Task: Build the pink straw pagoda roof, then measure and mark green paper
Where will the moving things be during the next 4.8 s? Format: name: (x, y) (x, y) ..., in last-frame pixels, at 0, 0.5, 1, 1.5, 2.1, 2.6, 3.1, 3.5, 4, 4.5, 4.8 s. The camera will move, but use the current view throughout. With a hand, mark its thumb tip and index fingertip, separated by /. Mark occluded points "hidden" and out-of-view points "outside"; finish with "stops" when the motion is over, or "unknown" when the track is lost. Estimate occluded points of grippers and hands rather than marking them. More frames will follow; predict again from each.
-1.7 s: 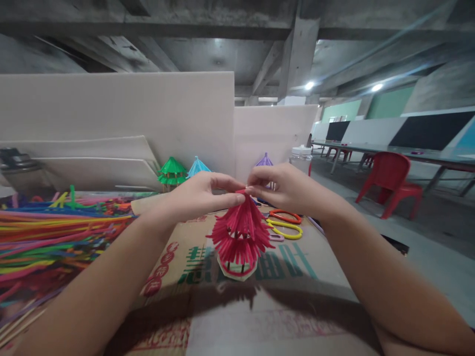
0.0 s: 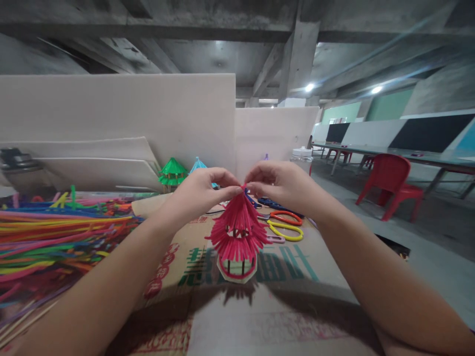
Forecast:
small pink finial strip: (243, 187) (240, 180) (243, 186) (247, 183) (260, 175) (286, 159) (267, 162) (259, 170) (249, 180) (240, 189) (238, 188)
left hand: (244, 188)/(239, 190) (242, 181)/(236, 185) (242, 187)/(237, 191) (246, 185)/(241, 187) (256, 189)/(251, 189) (276, 224)/(269, 246) (217, 177)/(218, 173) (239, 188)/(234, 192) (231, 190)/(222, 197) (235, 193)/(229, 200) (234, 193)/(227, 198)
right hand: (249, 187)/(248, 186) (252, 169)/(270, 191) (252, 179)/(256, 183) (255, 170)/(254, 172) (247, 176)/(246, 178) (287, 139)/(288, 146) (267, 159)/(267, 160) (240, 181)/(238, 184) (265, 158)/(275, 175) (245, 187)/(238, 188) (240, 189)/(234, 191)

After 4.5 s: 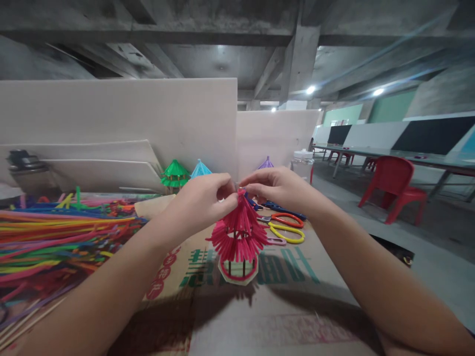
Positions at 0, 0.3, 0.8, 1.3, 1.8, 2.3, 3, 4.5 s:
pink pagoda model: (239, 237) (239, 237) (237, 236) (230, 228) (231, 228) (230, 228) (235, 226) (236, 227)
left hand: (236, 195)/(230, 202) (235, 195)/(228, 200) (232, 192)/(226, 196) (233, 187)/(232, 191) (233, 189)/(232, 193) (232, 189)/(230, 193) (237, 186)/(234, 182) (237, 188)/(237, 187)
right hand: (246, 189)/(239, 190) (242, 191)/(235, 193) (237, 191)/(236, 191) (235, 188)/(235, 189) (235, 189)/(237, 189) (233, 185)/(234, 188) (234, 182)/(237, 185) (233, 186)/(241, 184)

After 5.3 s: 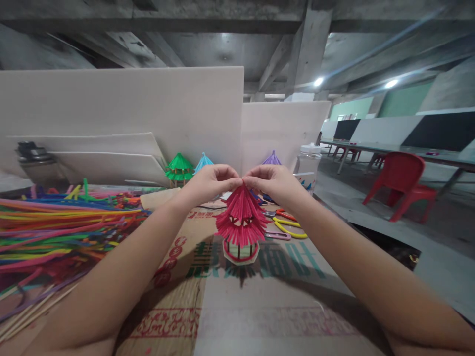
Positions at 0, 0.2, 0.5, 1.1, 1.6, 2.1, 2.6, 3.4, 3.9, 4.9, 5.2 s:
left hand: (247, 184)/(238, 185) (246, 186)/(236, 185) (242, 182)/(238, 184) (242, 177)/(240, 177) (242, 183)/(245, 180) (244, 183)/(248, 183) (248, 182)/(245, 184) (250, 184)/(250, 186) (252, 184)/(251, 186) (250, 185)/(244, 186) (250, 183)/(243, 190)
right hand: (243, 181)/(244, 183) (240, 183)/(242, 186) (240, 183)/(243, 184) (238, 181)/(242, 184) (241, 184)/(245, 183) (249, 179)/(250, 187) (250, 181)/(249, 188) (254, 183)/(253, 185) (247, 183)/(252, 187) (245, 185)/(247, 188) (246, 185)/(248, 191)

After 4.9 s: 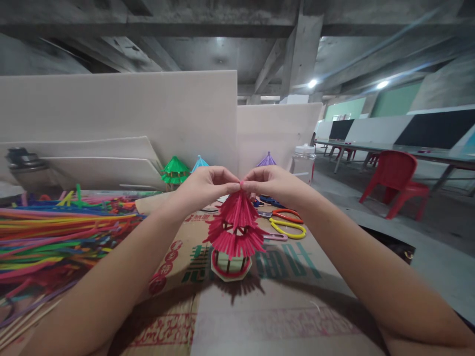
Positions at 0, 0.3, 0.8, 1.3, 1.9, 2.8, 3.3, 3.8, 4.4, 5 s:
pink pagoda model: (235, 232) (235, 233) (234, 234) (236, 232) (240, 235) (242, 237) (243, 236) (244, 237) (244, 240) (243, 242)
left hand: (243, 187)/(238, 188) (242, 185)/(237, 192) (238, 184)/(238, 190) (239, 183)/(236, 189) (244, 190)/(241, 195) (248, 190)/(244, 195) (245, 193)/(247, 194) (245, 193)/(242, 198) stops

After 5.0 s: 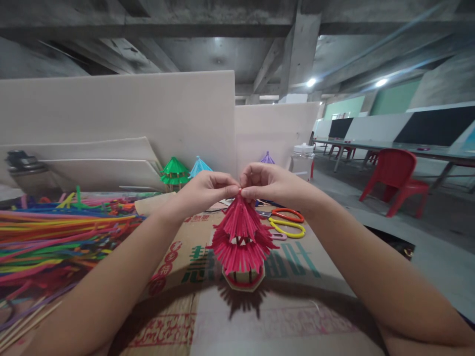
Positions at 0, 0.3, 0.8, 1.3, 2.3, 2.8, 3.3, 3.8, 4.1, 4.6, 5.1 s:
right hand: (241, 195)/(243, 188) (241, 194)/(242, 188) (246, 197)/(246, 192) (244, 197)/(238, 193) (244, 196)/(247, 198) (245, 197)/(244, 199) (246, 192)/(248, 197) (248, 197)/(249, 204) (249, 195)/(248, 202) (248, 195)/(254, 208) (246, 197)/(252, 208)

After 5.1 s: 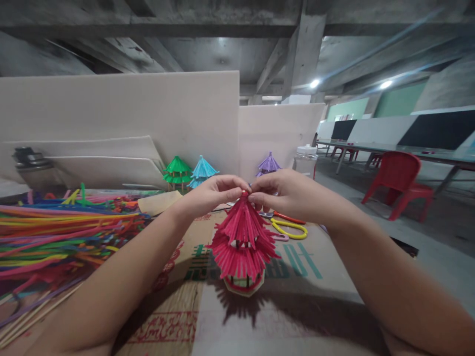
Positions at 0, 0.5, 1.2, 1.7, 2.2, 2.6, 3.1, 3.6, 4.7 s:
pink pagoda model: (243, 245) (237, 250) (239, 250) (240, 252) (240, 251) (239, 250) (239, 250) (239, 250) (234, 237)
blue hot glue gun: (276, 204) (276, 204) (276, 204) (276, 204) (276, 204) (276, 204) (253, 196) (252, 183) (280, 171)
left hand: (245, 191)/(249, 194) (245, 193)/(243, 201) (244, 193)/(245, 203) (244, 195)/(244, 204) (244, 197)/(240, 200) (245, 198)/(246, 199) (245, 193)/(246, 200) (242, 205)/(244, 206) (256, 192)/(247, 206)
right hand: (250, 197)/(255, 208) (250, 199)/(252, 208) (250, 198)/(254, 207) (250, 199)/(255, 209) (249, 200)/(253, 210) (265, 195)/(277, 202) (252, 203)/(255, 197) (247, 193)/(249, 189) (263, 173)/(262, 181)

